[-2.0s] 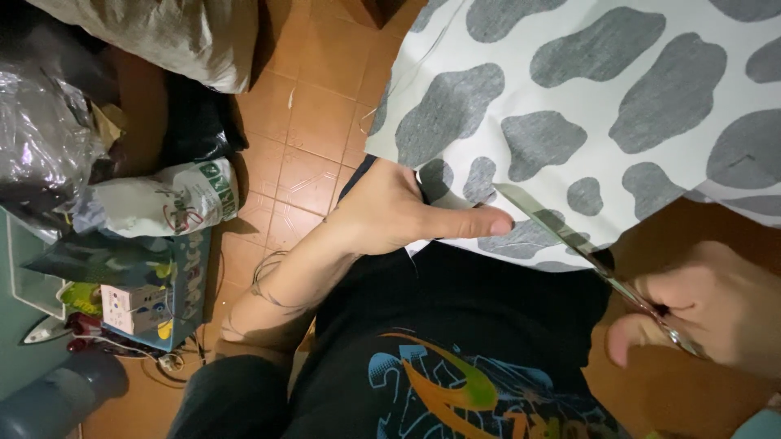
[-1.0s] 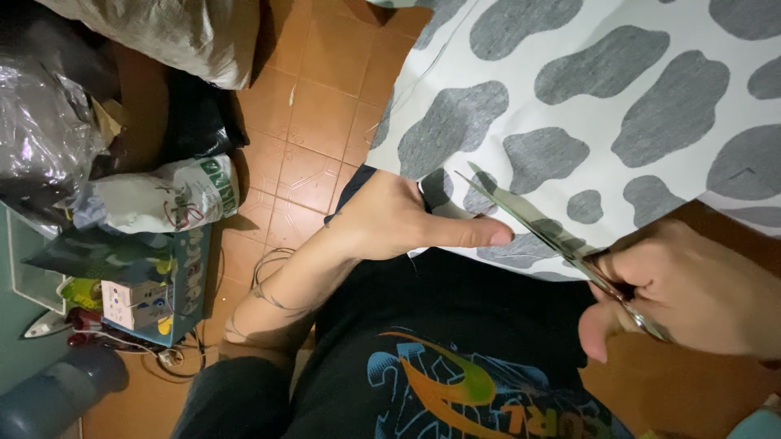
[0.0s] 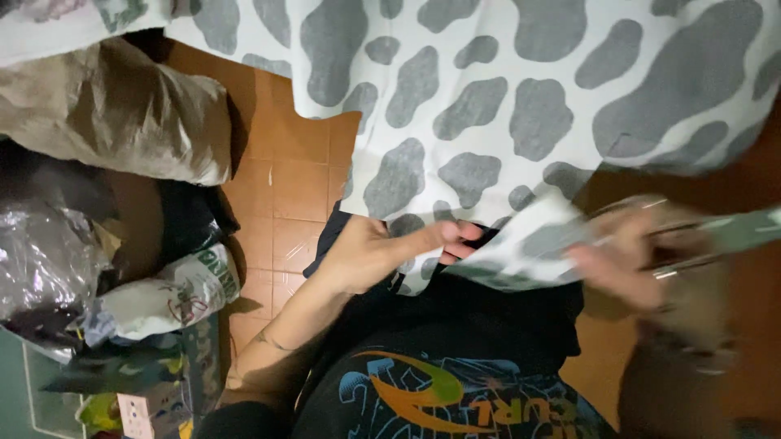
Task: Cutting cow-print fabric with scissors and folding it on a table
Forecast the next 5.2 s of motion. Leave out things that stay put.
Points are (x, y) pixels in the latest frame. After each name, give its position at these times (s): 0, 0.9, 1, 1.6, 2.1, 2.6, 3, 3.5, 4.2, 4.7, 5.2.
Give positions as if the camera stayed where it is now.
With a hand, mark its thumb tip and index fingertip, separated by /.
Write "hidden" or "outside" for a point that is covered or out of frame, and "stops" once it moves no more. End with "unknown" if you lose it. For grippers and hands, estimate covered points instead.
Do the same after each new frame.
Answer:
silver scissors: (714, 234) (608, 279) (590, 287) (497, 287) (498, 284) (630, 223) outside (685, 118) (748, 148) outside outside
large cow-print fabric sheet: (512, 98) (501, 114) (508, 100) (493, 105) (491, 104) outside outside outside outside outside outside
tiny cow-print fabric scrap: hidden hidden hidden hidden (411, 278) (402, 293) (526, 205) (445, 142) outside stops
left hand: (454, 238)/(450, 234) (417, 279)/(437, 245) (424, 286)/(443, 220) (422, 293)/(449, 226) (420, 288)/(447, 218) (412, 300)/(425, 250) (537, 262)/(572, 143) outside/(390, 75) outside outside unknown

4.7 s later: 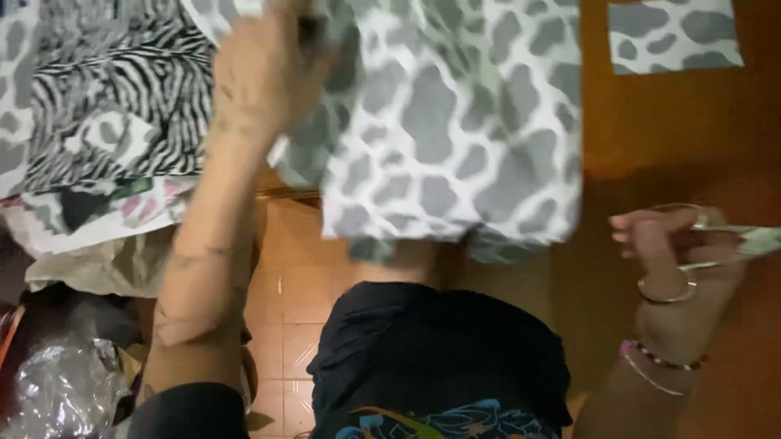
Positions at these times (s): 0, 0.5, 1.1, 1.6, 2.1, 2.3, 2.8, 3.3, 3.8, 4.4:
silver scissors: (747, 244) (636, 259) (600, 273) (617, 240) (608, 232) (619, 240) (602, 231) (591, 228) (588, 232) (542, 216)
large cow-print fabric sheet: (439, 110) (431, 128) (399, 145) (396, 151) (399, 145) (400, 145) (397, 148) (398, 150) (396, 145) (396, 140)
left hand: (332, 45)/(291, 7) (354, 70)/(331, 15) (480, 227)/(475, 203) (487, 205)/(454, 229) (485, 212)/(488, 203) (484, 211)/(484, 209) (480, 213)/(484, 208) (479, 214)/(483, 207) (452, 194)/(442, 225) (451, 197)/(430, 229)
right hand: (645, 215)/(659, 232) (537, 282)/(562, 273) (614, 360)/(618, 295) (662, 330)/(661, 250) (675, 323)/(671, 238) (680, 319)/(681, 247) (661, 315)/(675, 241) (632, 304)/(668, 243) (660, 326)/(654, 255) (601, 308)/(622, 244)

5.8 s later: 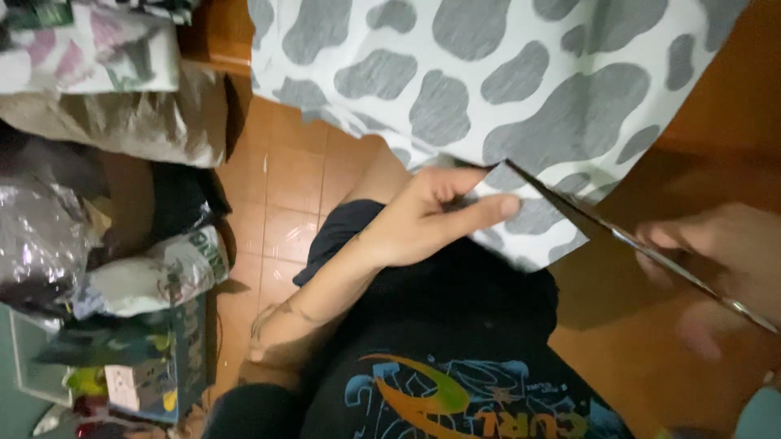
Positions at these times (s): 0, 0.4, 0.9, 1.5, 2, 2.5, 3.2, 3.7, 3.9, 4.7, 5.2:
silver scissors: (635, 244) (618, 238) (527, 174) (744, 53) outside outside stops
large cow-print fabric sheet: (488, 79) outside stops
cow-print fabric strip: (527, 222) (501, 225) (509, 220) (527, 267) outside hidden hidden hidden hidden hidden hidden
left hand: (512, 209)/(500, 233) (495, 207)/(505, 209) (495, 217)/(496, 224) (542, 236)/(530, 247) outside unknown
right hand: (688, 370)/(685, 278) (659, 348)/(663, 273) (556, 219)/(555, 218) (650, 131)/(778, 136) outside outside outside unknown

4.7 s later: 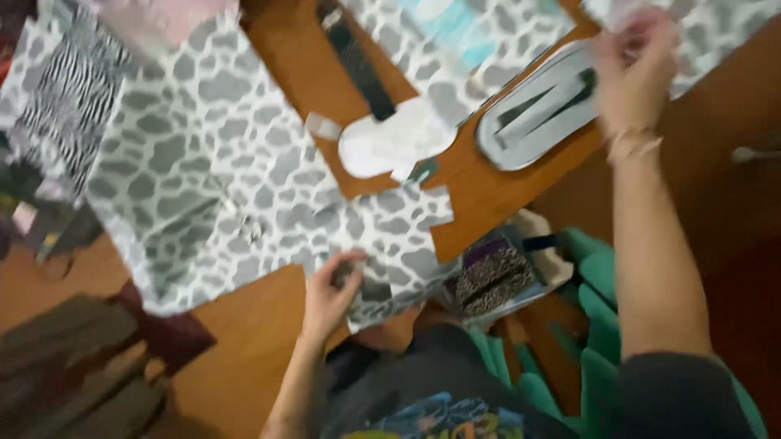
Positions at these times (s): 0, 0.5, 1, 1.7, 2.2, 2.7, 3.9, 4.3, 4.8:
cow-print fabric strip: (366, 290) (336, 287) (340, 309) (370, 265) (387, 249) (397, 245) (349, 269) (357, 276) (370, 277)
notched cow-print fabric panel: (390, 238) (383, 266) (396, 225) outside outside outside outside outside outside
left hand: (359, 272)/(365, 260) (324, 267)/(326, 256) (333, 302)/(329, 298) (363, 274)/(361, 274) (384, 256)/(387, 256) (393, 254)/(395, 253) (397, 238)/(405, 227) (342, 277)/(323, 257) (336, 281)/(314, 277)
right hand: (602, 36)/(626, 26) (405, 230)/(411, 201) (462, 194)/(450, 162) outside outside outside outside (432, 128)/(434, 117) (406, 251)/(393, 249)

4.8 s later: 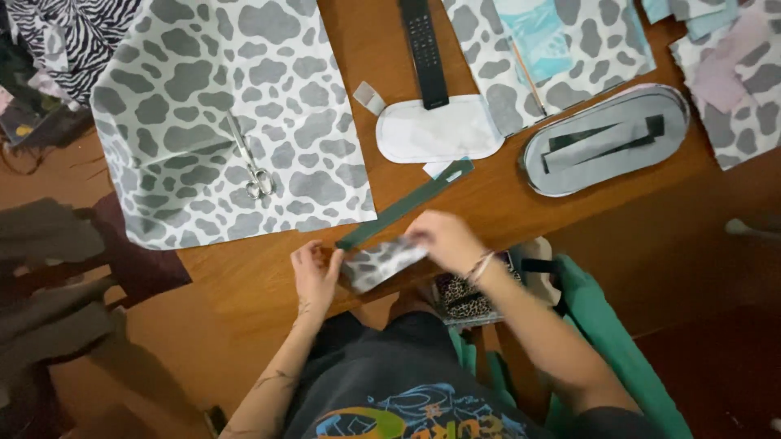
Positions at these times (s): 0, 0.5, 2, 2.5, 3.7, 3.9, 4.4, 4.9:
silver scissors: (249, 162) (249, 162) (249, 162) (265, 143) (457, 141) (484, 163) stops
large cow-print fabric sheet: (232, 128) (232, 128) (232, 128) (256, 124) (263, 127) (259, 127) (261, 147) (222, 209)
cow-print fabric strip: (384, 262) (585, 39) hidden hidden hidden hidden hidden hidden
left hand: (341, 253)/(320, 243) (335, 256)/(332, 251) (255, 265)/(256, 233) (137, 163)/(139, 170) (147, 220)/(154, 223) (147, 222)/(140, 229) (149, 239)/(142, 240) (183, 289)/(170, 281)
right hand: (422, 243)/(410, 238) (576, 51)/(583, 57) (271, 169)/(279, 156) (255, 168)/(261, 154) (420, 158)/(420, 141) (366, 151)/(369, 139) (343, 142)/(360, 131) (184, 240)/(209, 209)

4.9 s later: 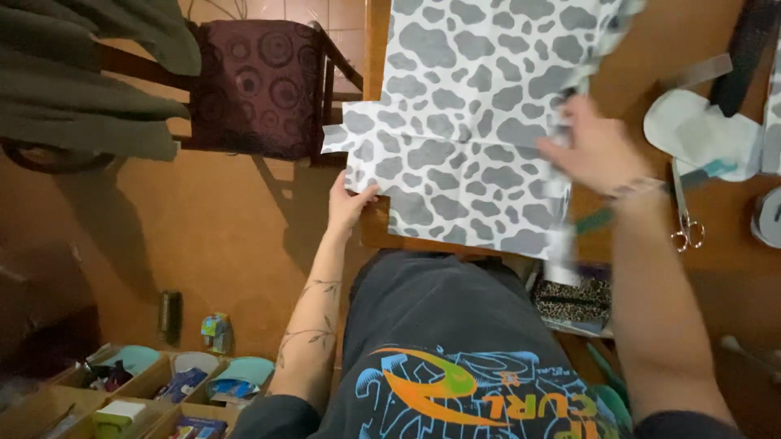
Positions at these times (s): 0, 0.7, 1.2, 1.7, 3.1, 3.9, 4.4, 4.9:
large cow-print fabric sheet: (476, 128) (488, 132) (490, 135) (485, 135) (484, 180) (506, 176) (501, 173) (510, 165)
left hand: (378, 185)/(363, 170) (377, 154)/(378, 146) (379, 143)/(378, 130) (379, 144)/(369, 122) (321, 122)/(322, 120) (543, 103)/(533, 113) (545, 86)/(547, 82) (488, 182)/(499, 133)
right hand: (528, 145)/(557, 127) (555, 171)/(581, 145) (546, 160)/(553, 139) (534, 156)/(541, 141) (631, 152)/(623, 141) (567, 95)/(532, 96) (556, 127)/(562, 126) (560, 131)/(590, 126)

